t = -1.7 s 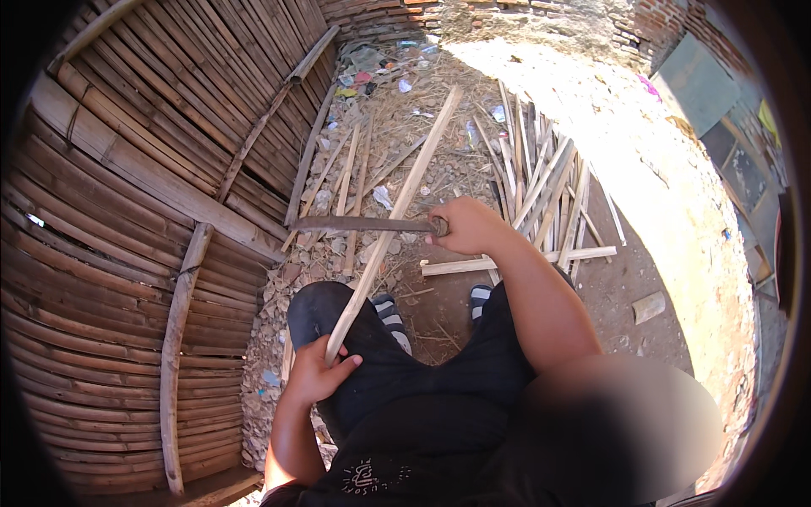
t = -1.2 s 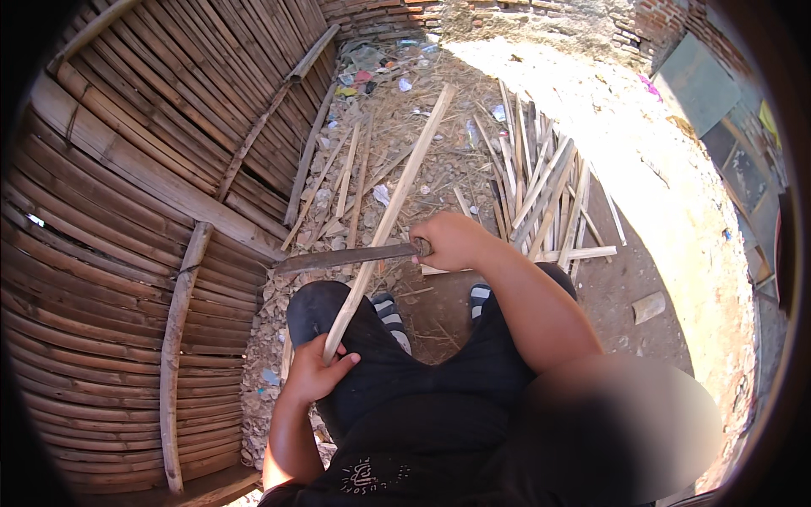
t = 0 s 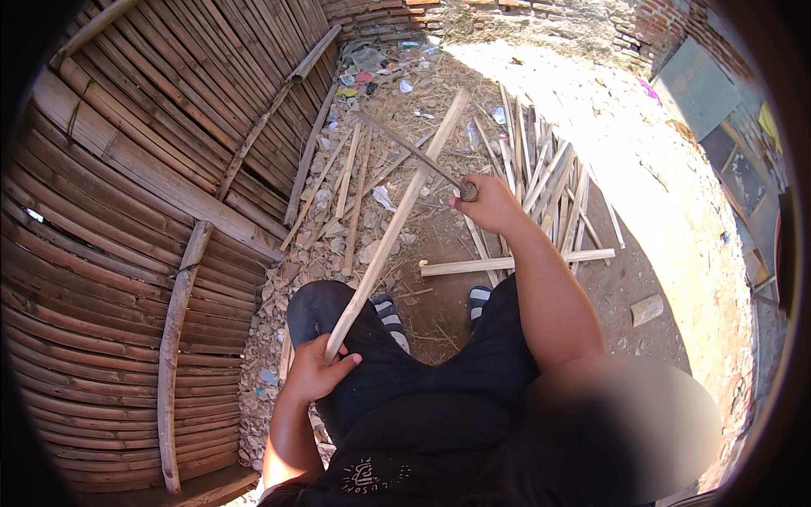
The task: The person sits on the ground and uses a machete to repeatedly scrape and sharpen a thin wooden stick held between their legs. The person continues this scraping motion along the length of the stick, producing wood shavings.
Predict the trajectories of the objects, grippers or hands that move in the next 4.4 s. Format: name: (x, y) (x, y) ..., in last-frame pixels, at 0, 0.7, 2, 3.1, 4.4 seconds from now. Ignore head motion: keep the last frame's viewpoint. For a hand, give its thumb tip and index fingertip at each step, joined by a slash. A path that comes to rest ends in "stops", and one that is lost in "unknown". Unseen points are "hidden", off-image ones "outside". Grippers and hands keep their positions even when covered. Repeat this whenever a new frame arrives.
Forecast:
machete: (416, 152) (407, 154) (360, 254) (373, 200) (397, 171)
right hand: (451, 203)/(462, 191) (447, 205)/(460, 192) (423, 258)/(427, 240) (431, 235)/(435, 218) (443, 217)/(449, 203)

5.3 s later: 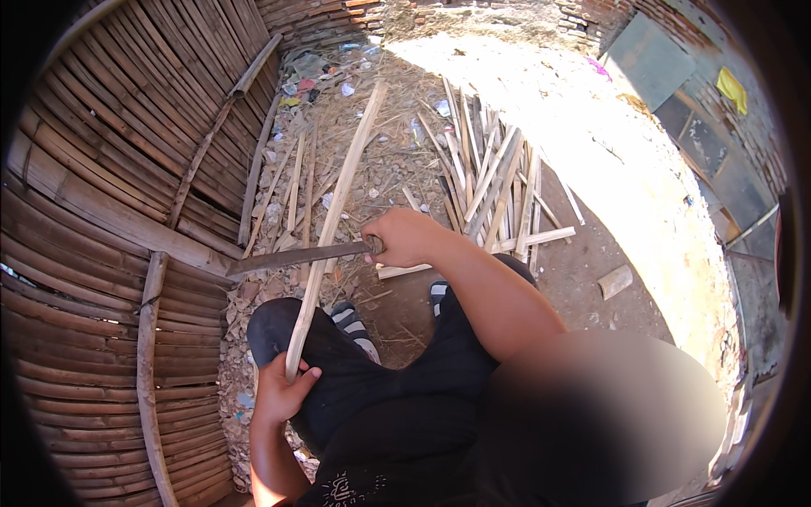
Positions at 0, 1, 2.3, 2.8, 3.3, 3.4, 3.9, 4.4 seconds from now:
machete: (305, 255) (315, 252) (305, 275) (328, 202) (360, 160) (358, 155) (322, 245) (313, 266)
long thin wooden stick: (329, 226) (339, 228) (334, 231) (340, 223) (349, 225) (348, 224) (346, 227) (341, 234)
right hand: (369, 264)/(370, 243) (379, 256)/(379, 234) (368, 275)/(369, 255) (384, 231)/(391, 212) (397, 209)/(410, 194) (399, 203)/(412, 188) (378, 261)/(380, 237) (372, 270)/(374, 247)

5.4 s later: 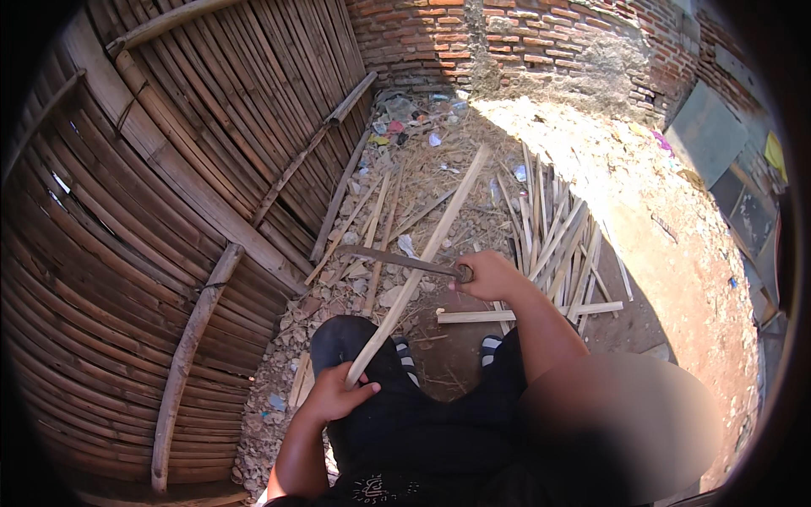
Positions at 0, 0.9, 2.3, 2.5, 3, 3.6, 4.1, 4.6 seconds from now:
machete: (405, 261) (435, 215) (419, 230) (430, 224) (418, 228) (379, 299) (377, 289) (449, 210)
right hand: (452, 287)/(460, 272) (470, 264)/(479, 253) (460, 273)/(468, 260) (465, 270)/(473, 258) (461, 269)/(469, 258) (442, 303)/(445, 286) (439, 303)/(442, 289) (470, 258)/(480, 248)

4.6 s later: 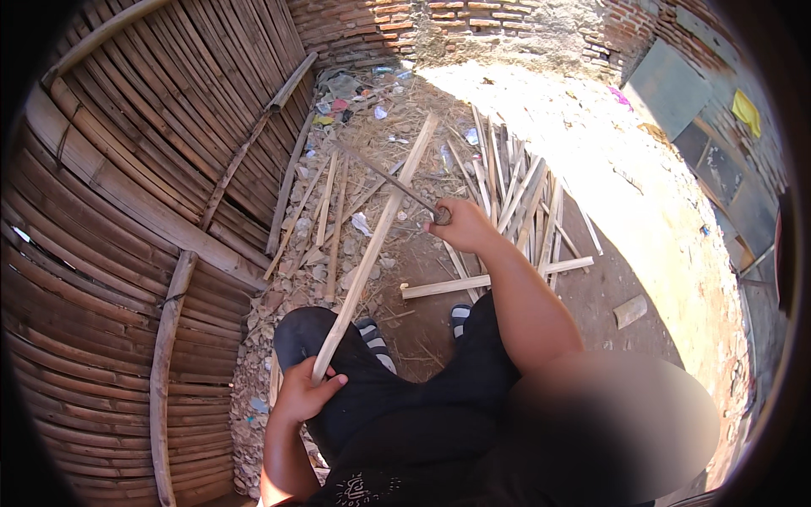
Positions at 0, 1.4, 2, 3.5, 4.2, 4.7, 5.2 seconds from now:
machete: (395, 183) (393, 171) (340, 284) (330, 303) (331, 298) (373, 198) (373, 205)
right hand: (423, 230)/(434, 218) (426, 223)/(438, 212) (400, 283)/(403, 264) (394, 293)/(394, 274) (395, 294)/(396, 276) (417, 244)/(424, 228) (420, 243)/(427, 225)

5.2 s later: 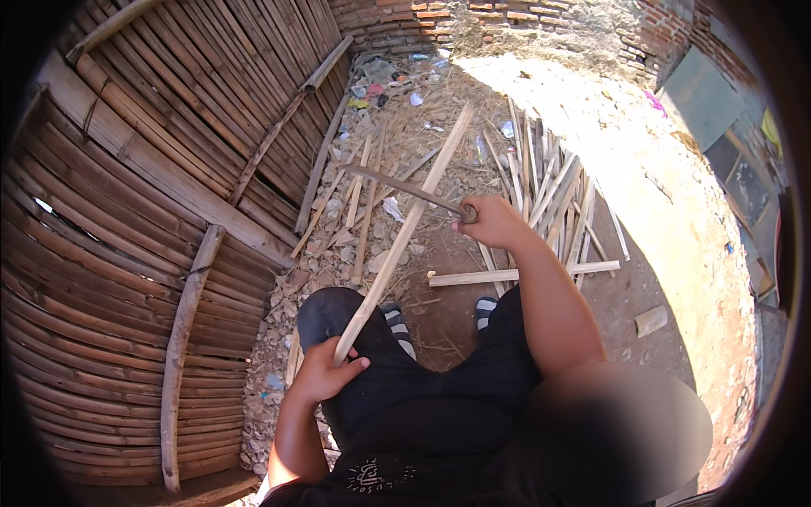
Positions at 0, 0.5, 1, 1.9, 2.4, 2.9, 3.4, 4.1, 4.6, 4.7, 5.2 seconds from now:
machete: (408, 189) (363, 276) (415, 176) (374, 237) (423, 174) (381, 235) (374, 245) (388, 218) (430, 165) (420, 173) (400, 205)
right hand: (453, 231)/(461, 214) (428, 277)/(429, 261) (455, 224)/(465, 209) (434, 260)/(440, 243) (457, 224)/(467, 209) (440, 253)/(446, 234) (434, 264)/(438, 245) (442, 250)/(450, 231) (462, 218)/(473, 204) (457, 225)/(468, 211) (450, 241)/(458, 223)

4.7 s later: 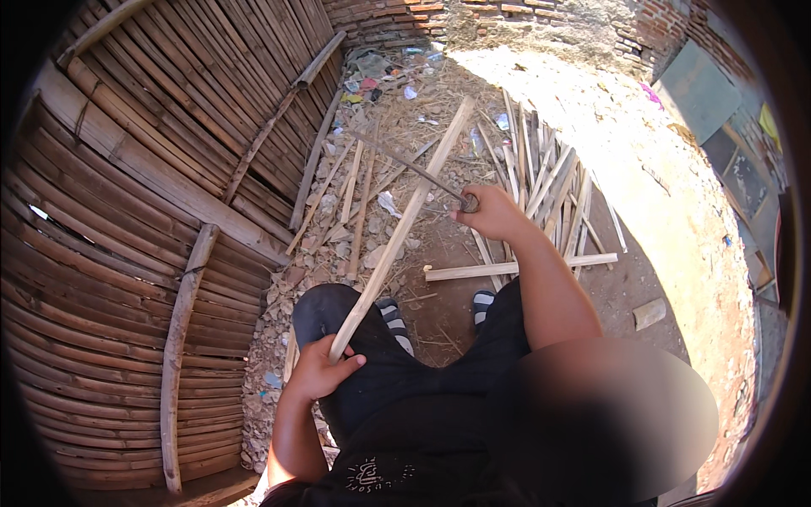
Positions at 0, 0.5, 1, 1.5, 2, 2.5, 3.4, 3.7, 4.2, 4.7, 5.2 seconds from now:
machete: (413, 167) (394, 200) (359, 270) (389, 193) (418, 159) (356, 270) (401, 176) (360, 247) (398, 186) (401, 175) (357, 277)
right hand: (452, 219)/(463, 204) (445, 236)/(452, 217) (421, 273)/(424, 253) (441, 234)/(450, 217) (454, 214)/(464, 199) (421, 270)/(423, 252) (446, 225)/(454, 210) (422, 263)/(425, 245) (445, 228)/(453, 211) (446, 225)/(456, 208) (422, 278)/(423, 258)

